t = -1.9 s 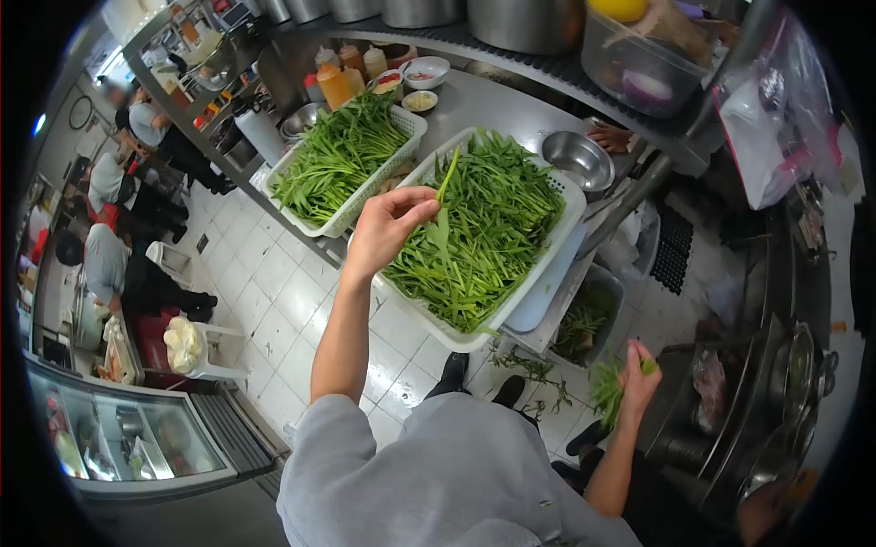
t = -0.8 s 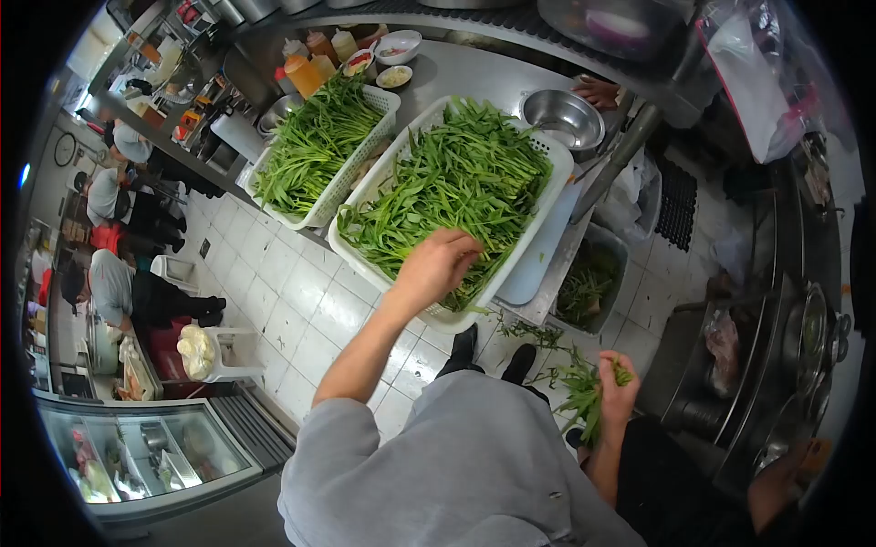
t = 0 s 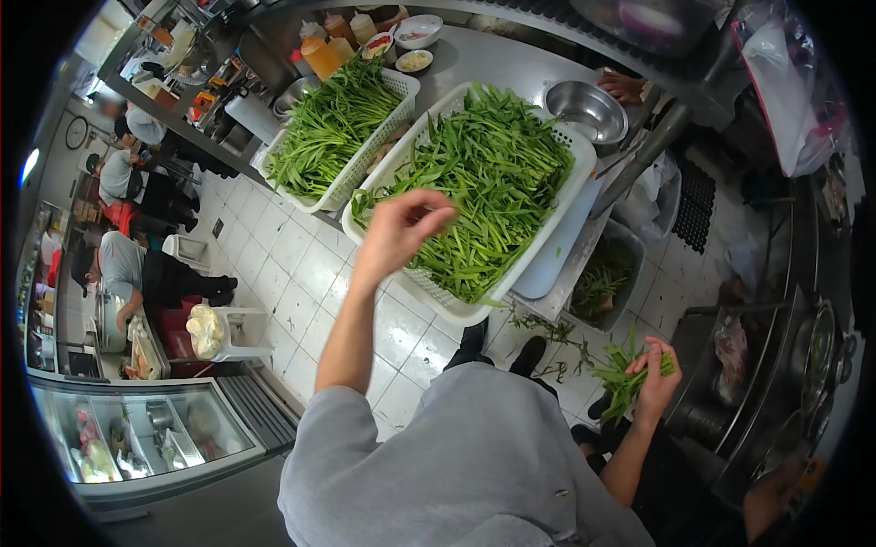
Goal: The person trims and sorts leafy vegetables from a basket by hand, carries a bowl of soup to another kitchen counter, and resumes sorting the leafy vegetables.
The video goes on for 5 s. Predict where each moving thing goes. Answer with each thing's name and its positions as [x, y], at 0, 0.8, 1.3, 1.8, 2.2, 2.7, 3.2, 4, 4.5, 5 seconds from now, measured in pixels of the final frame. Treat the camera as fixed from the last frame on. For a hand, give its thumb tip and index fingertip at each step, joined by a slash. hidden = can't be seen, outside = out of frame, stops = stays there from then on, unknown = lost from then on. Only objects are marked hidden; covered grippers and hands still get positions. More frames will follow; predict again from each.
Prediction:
bunch of leafy green stalks: [628, 376] [637, 375] [630, 261] [636, 273] [663, 284] [656, 297] [645, 302] [590, 267] [642, 292] [602, 267]
single leafy green stalk: hidden hidden [546, 203] [600, 232] [633, 239] hidden hidden hidden hidden hidden
left hand: [455, 217]/[457, 210] [464, 172]/[464, 161] [546, 175]/[551, 163] [597, 239]/[602, 217] [587, 258]/[597, 229] [492, 254]/[501, 245] [428, 175]/[430, 163] [509, 196]/[517, 178] [454, 201]/[467, 191] [486, 223]/[499, 211]
right hand: [656, 344]/[646, 340] [662, 342]/[654, 341] [611, 205]/[607, 199] [639, 205]/[630, 204] [690, 230]/[677, 223] [698, 255]/[692, 246] [688, 258]/[675, 250] [569, 239]/[582, 204] [659, 252]/[652, 238] [561, 224]/[562, 206]

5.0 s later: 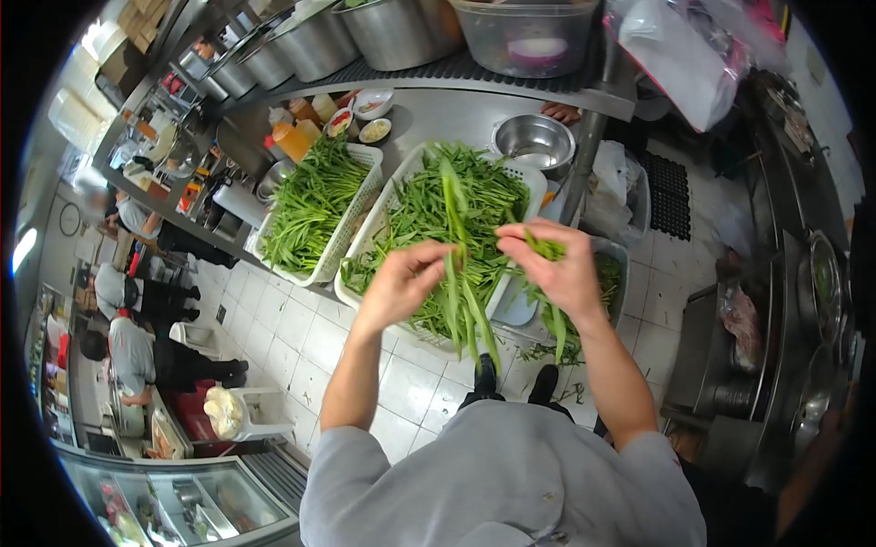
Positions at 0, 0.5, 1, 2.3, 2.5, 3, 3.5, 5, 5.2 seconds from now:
bunch of leafy green stalks: [550, 273] [559, 280] [615, 305] [653, 322] [622, 287] [580, 273] [609, 290] [646, 334] [657, 332]
long leafy green stalk: [458, 260] [540, 269] hidden hidden hidden hidden hidden hidden hidden
single leafy green stalk: hidden hidden hidden [424, 231] [440, 221] hidden hidden hidden hidden
left hand: [447, 263]/[458, 251] [504, 239]/[510, 209] [570, 289]/[580, 274] [415, 236]/[416, 225] [424, 226]/[429, 221] [465, 248]/[474, 238] [438, 240]/[442, 228] [598, 282]/[602, 260] [507, 246]/[513, 219]
right hand: [504, 247]/[503, 232] [537, 256]/[541, 239] [589, 294]/[595, 278] [669, 294]/[666, 293] [629, 256]/[623, 253] [600, 217]/[591, 213] [622, 242]/[616, 234] [644, 300]/[645, 290] [669, 290]/[670, 285]

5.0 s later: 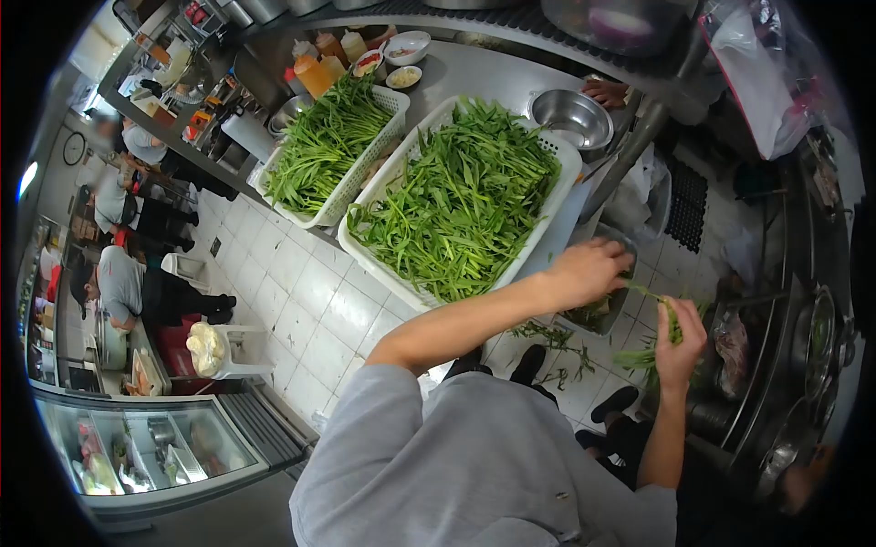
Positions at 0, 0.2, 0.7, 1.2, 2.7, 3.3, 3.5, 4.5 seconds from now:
bunch of leafy green stalks: [658, 345] [666, 344] [623, 269] [626, 273] [612, 309] [644, 368] [646, 378] [659, 350]
left hand: [621, 280]/[629, 258] [538, 222]/[550, 194] [498, 136]/[498, 127] [453, 180]/[460, 173] [559, 275]/[579, 259] [635, 297]/[641, 280] [550, 234]/[560, 213] [362, 186]/[363, 176]
right hand: [664, 309]/[667, 299] [687, 304]/[688, 299] [620, 217]/[624, 204] [645, 220]/[639, 211] [583, 281]/[591, 266] [660, 337]/[663, 337] [678, 350]/[678, 347] [698, 316]/[698, 309]

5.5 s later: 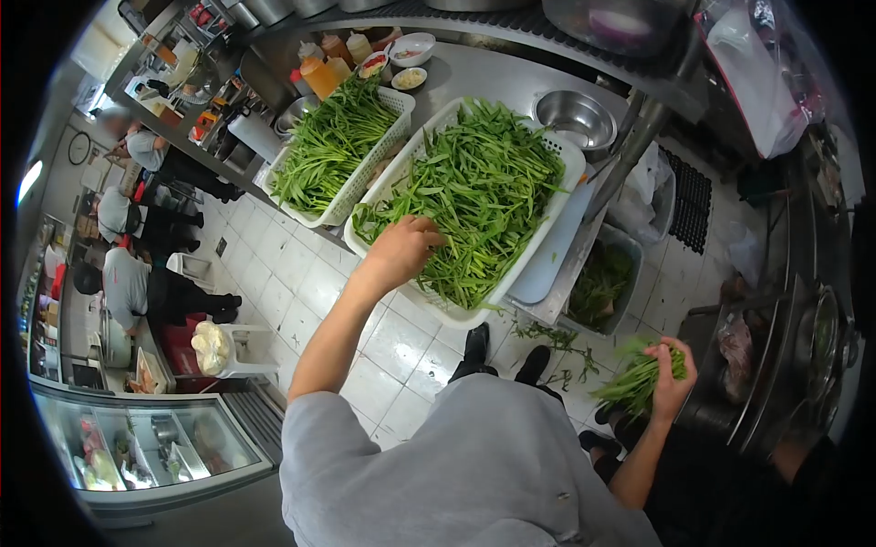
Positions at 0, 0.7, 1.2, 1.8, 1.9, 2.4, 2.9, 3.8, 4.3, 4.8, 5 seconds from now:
bunch of leafy green stalks: [641, 377] [617, 327] [581, 326] [627, 351] [629, 345] [581, 252] [531, 164] [478, 143] [499, 140] [470, 182] [480, 183]
small handful of leafy green stalks: hidden hidden hidden [442, 227] [443, 216] [420, 158] [409, 146] [397, 128] [375, 128] [424, 140] hidden
left hand: [430, 246]/[440, 239] [401, 218]/[404, 214] [491, 290]/[500, 282] [432, 234]/[434, 212] [434, 219]/[433, 198] [450, 142]/[458, 136] [421, 131]/[429, 135] [390, 108]/[405, 100] [371, 107]/[378, 91] [407, 142]/[408, 108] [410, 173]/[417, 154]
right hand: [661, 346]/[660, 340] [637, 294]/[636, 287] [603, 290]/[600, 286] [656, 316]/[656, 309] [656, 312]/[657, 304] [542, 205]/[546, 182] [512, 94]/[508, 97] [462, 83]/[468, 85] [465, 97]/[483, 87] [436, 167]/[447, 150] [447, 177]/[455, 160]

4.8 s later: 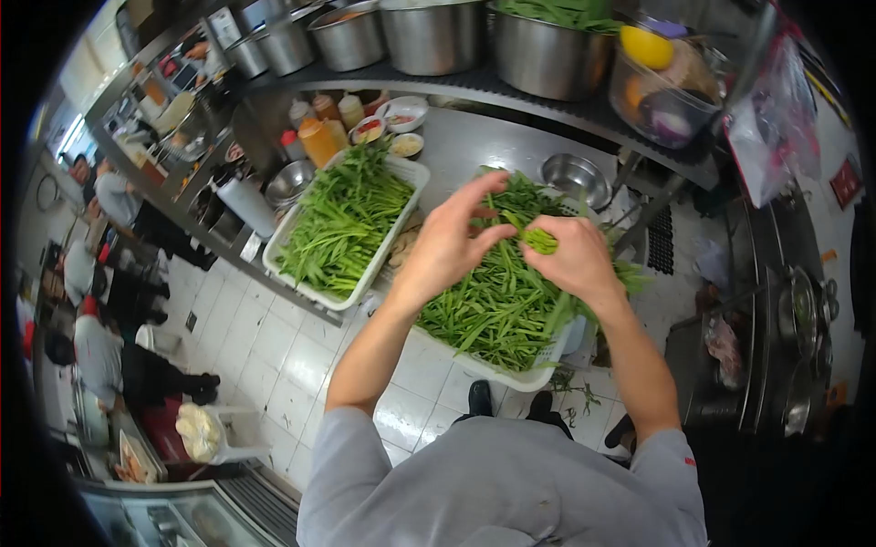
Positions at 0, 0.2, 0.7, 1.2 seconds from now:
bunch of leafy green stalks: [558, 260] [576, 261] [661, 287] [714, 319]
left hand: [508, 226]/[507, 191] [522, 257]/[525, 239] [619, 301]/[604, 295] [671, 292]/[664, 285]
right hand: [527, 248]/[531, 230] [545, 258]/[547, 241] [627, 300]/[631, 292] [714, 295]/[715, 291]

